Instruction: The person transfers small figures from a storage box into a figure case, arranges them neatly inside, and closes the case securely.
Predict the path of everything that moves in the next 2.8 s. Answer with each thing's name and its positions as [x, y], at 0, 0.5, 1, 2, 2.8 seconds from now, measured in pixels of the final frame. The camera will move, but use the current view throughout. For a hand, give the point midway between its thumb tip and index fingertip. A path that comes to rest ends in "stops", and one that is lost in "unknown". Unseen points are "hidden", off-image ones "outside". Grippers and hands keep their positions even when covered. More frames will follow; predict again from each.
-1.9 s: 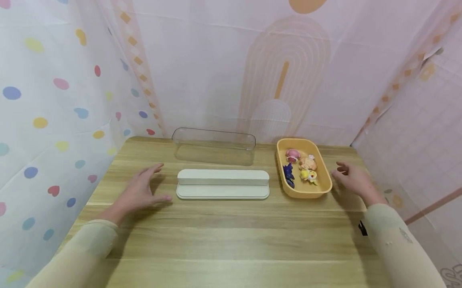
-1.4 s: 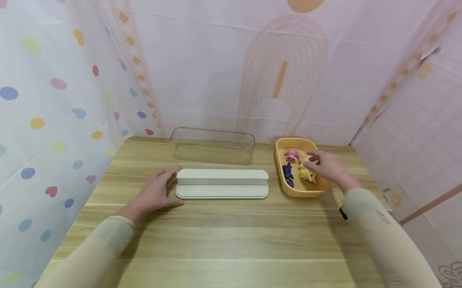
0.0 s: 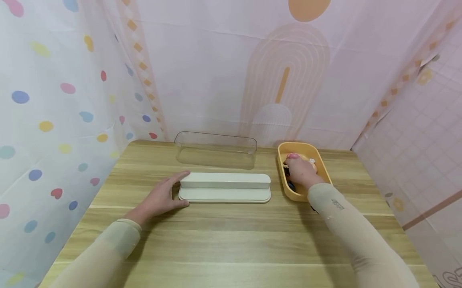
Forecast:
purple and yellow figure: [287, 170] [290, 162] [291, 163] [300, 157] [270, 151]
right hand: [275, 170] [276, 160] [276, 163] [288, 155] [258, 149]

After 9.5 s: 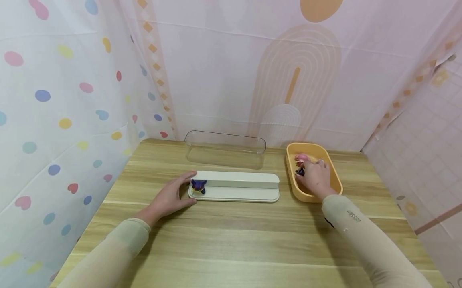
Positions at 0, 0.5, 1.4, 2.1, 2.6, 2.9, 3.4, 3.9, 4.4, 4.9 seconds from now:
small dark blue figure: [300, 171] [303, 169] [278, 161] [229, 179] [213, 190] stops
right hand: [289, 173] [291, 170] [266, 162] [218, 179] [203, 191] [202, 191] [202, 191] [200, 190] [202, 190] [239, 183]

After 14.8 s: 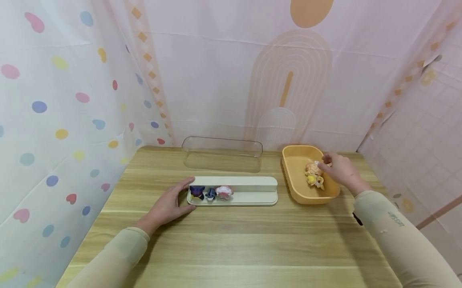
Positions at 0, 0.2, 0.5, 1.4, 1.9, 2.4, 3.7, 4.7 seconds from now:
yellow figure: [315, 182] [315, 182] [314, 181] [302, 179] [299, 179] [301, 175] [298, 172] [263, 172]
right hand: [308, 161] [305, 168] [307, 176] [292, 174] [290, 178] [290, 172] [285, 171] [250, 171]

